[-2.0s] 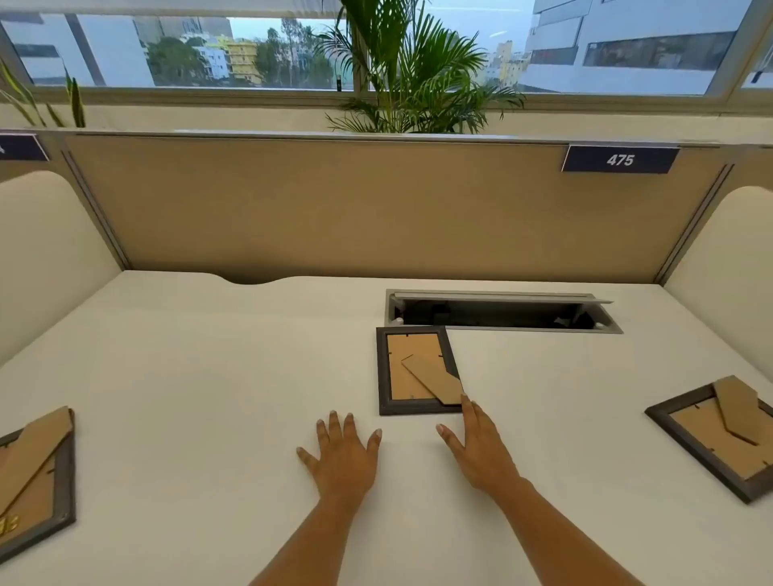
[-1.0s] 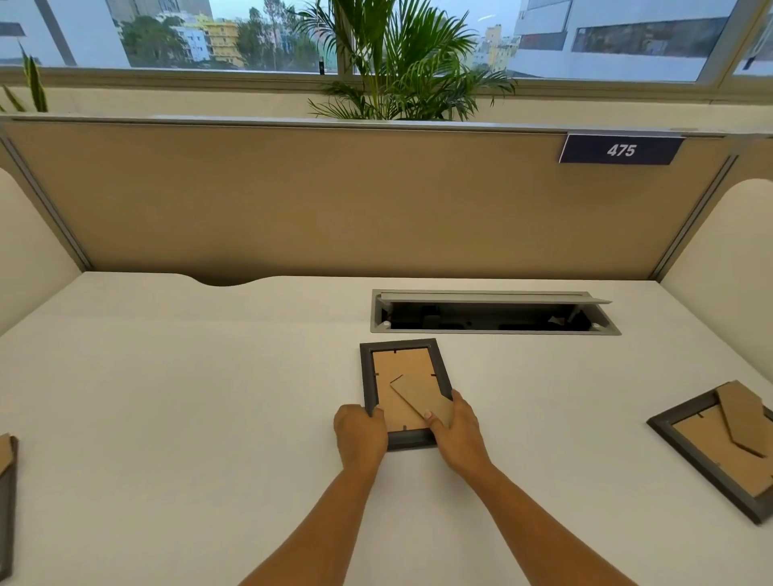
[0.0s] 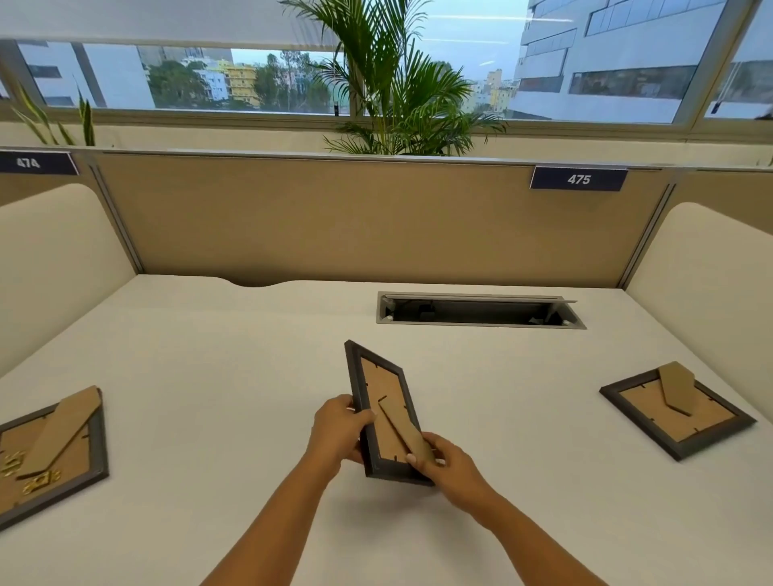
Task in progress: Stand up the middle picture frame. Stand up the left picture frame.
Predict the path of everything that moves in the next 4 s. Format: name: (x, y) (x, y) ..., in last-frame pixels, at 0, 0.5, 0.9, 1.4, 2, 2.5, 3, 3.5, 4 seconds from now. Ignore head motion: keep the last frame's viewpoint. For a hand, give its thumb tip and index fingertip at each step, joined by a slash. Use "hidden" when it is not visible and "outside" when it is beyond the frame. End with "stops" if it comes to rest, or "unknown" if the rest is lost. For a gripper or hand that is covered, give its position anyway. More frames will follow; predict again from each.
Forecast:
black picture frame with green birthday print: (389, 413) (386, 381) (385, 361) (398, 345) (395, 352) (393, 367) stops
black picture frame with flower vase print: (46, 459) (46, 459) (46, 459) (46, 459) (46, 459) (46, 459) (46, 459) (46, 459) (67, 457)
left hand: (373, 409)/(366, 401) (367, 397)/(358, 373) (372, 394)/(364, 385) (380, 397)/(375, 390) (388, 388)/(388, 369) (376, 426)/(357, 386) (240, 455)/(217, 416) (35, 503)/outside (10, 507)/outside
right hand: (406, 452)/(420, 430) (412, 430)/(429, 395) (426, 419)/(439, 389) (460, 419)/(461, 404) (467, 430)/(467, 418) (441, 455)/(434, 450) (315, 491)/(310, 476) (170, 507)/(174, 470) (63, 502)/(90, 457)

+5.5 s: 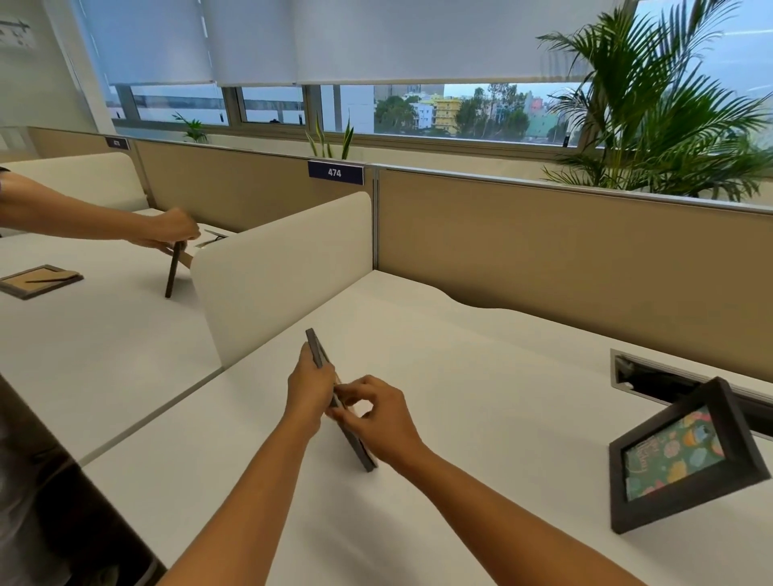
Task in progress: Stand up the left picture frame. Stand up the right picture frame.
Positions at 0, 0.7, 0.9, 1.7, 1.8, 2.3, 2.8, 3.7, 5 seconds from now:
black picture frame with flower vase print: (339, 400) (364, 406) (367, 405) (365, 405) (365, 405) (357, 398) (350, 380) (351, 367) hidden
left hand: (326, 363)/(314, 340) (347, 357)/(352, 338) (354, 357)/(355, 334) (355, 354)/(355, 329) (357, 354)/(356, 327) (361, 354)/(363, 327) (351, 348)/(360, 319) (366, 360)/(363, 323) outside
right hand: (328, 401)/(329, 381) (367, 426)/(381, 402) (361, 422)/(377, 403) (384, 420)/(391, 397) (386, 419)/(392, 397) (397, 410)/(402, 394) (429, 419)/(430, 411) (457, 462)/(451, 448) outside

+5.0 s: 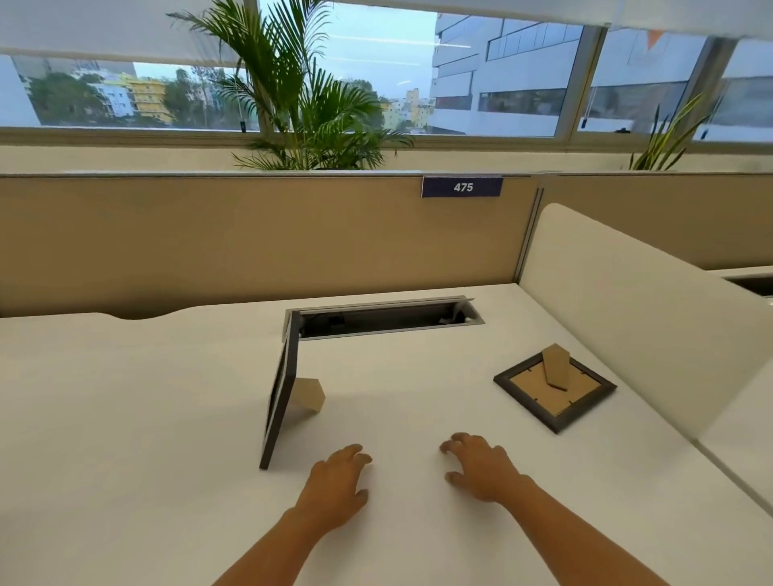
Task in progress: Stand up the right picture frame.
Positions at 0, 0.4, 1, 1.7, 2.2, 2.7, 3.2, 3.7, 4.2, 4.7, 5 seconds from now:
small dark brown picture frame: (554, 388) (554, 388) (554, 388) (494, 417) (488, 417) (476, 391) (473, 376) (488, 383) (487, 384) (486, 385) (474, 377)
left hand: (368, 483)/(371, 449) (390, 467)/(383, 431) (396, 457)/(386, 428) (441, 440)/(412, 414) (469, 451)/(442, 414) (450, 385)/(427, 371) (466, 345)/(464, 337) (487, 351)/(486, 339) stops
right hand: (446, 470)/(441, 442) (493, 431)/(502, 413) (507, 427)/(523, 404) (483, 430)/(484, 409) (496, 433)/(534, 414) (487, 413)/(518, 408) (480, 399)/(481, 405) (500, 392)/(505, 368) (502, 400)/(512, 370) (504, 398)/(515, 370) (506, 405)/(519, 368)

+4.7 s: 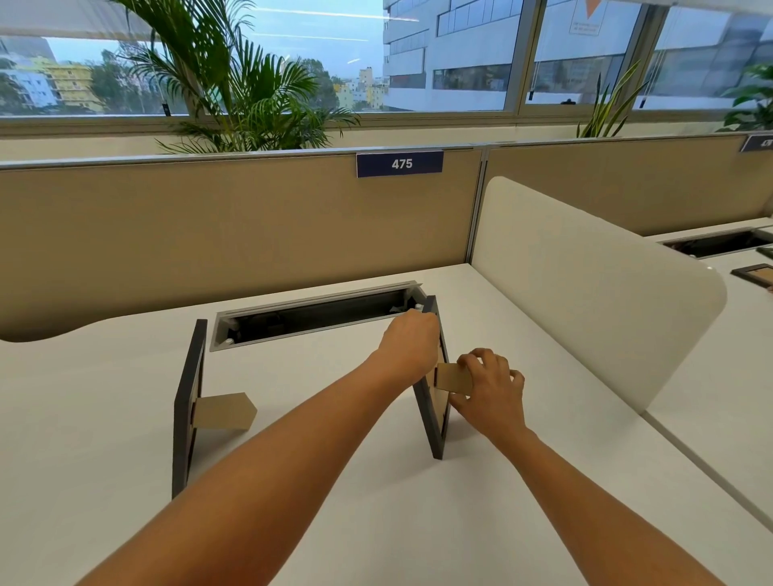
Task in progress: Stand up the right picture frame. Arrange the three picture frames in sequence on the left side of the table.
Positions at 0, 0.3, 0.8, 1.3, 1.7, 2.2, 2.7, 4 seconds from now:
small dark brown picture frame: (432, 377) (420, 369) (417, 356) (424, 343) (422, 340) (425, 332) (416, 356) (416, 356)
left hand: (429, 342)/(430, 329) (425, 340)/(426, 330) (432, 328)/(432, 319) (437, 326)/(436, 318) (442, 326)/(439, 316) (431, 346)/(422, 302) (371, 409)/(359, 374) outside
right hand: (449, 391)/(460, 359) (451, 399)/(464, 356) (472, 418)/(482, 385) (476, 426)/(480, 394) (476, 431)/(479, 401) (461, 441)/(460, 414) (401, 463)/(399, 445) (165, 464)/(216, 438)

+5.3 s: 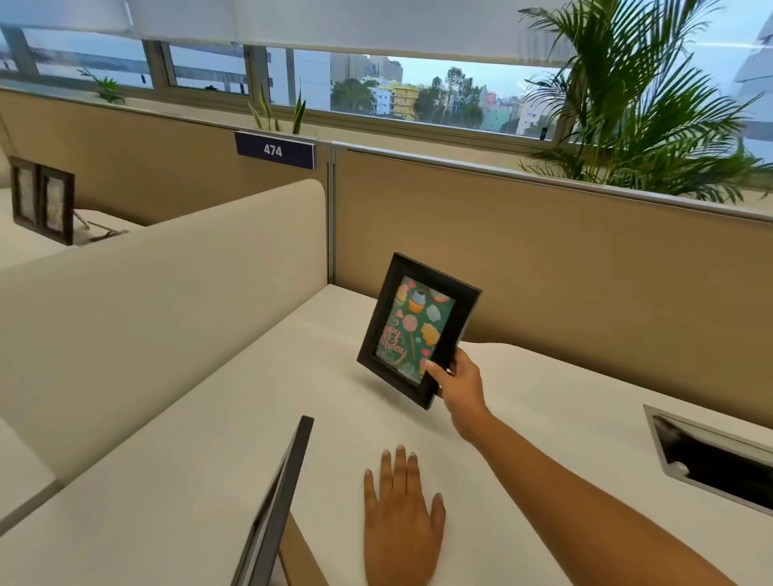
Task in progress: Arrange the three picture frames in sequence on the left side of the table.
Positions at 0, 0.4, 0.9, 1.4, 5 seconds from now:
black picture frame with green birthday print: (417, 329) (356, 310) (339, 308) (339, 308) (326, 304)
black picture frame with flower vase print: (273, 522) (273, 522) (273, 522) (273, 522) (246, 576)
left hand: (460, 542)/(424, 493) (459, 537)/(421, 487) (456, 538)/(419, 484) (448, 480)/(418, 490) unknown
right hand: (426, 360)/(435, 345) (372, 334)/(380, 321) (354, 332)/(364, 320) (358, 355)/(365, 345) (239, 569)/(272, 552)

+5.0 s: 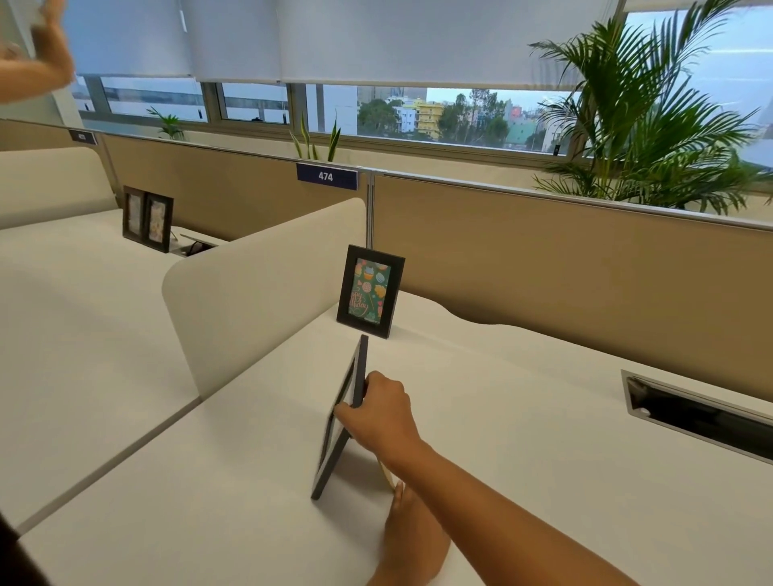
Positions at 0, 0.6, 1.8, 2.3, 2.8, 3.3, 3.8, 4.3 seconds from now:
black picture frame with flower vase print: (342, 416) (379, 378) (430, 394) (443, 340) (430, 316) stops
right hand: (341, 403)/(357, 399) (403, 346)/(408, 343) (446, 425)/(452, 411) (456, 364)/(465, 355) (443, 334)/(449, 327) (441, 335)/(448, 327) (439, 335)/(447, 329) (437, 348)/(448, 338)

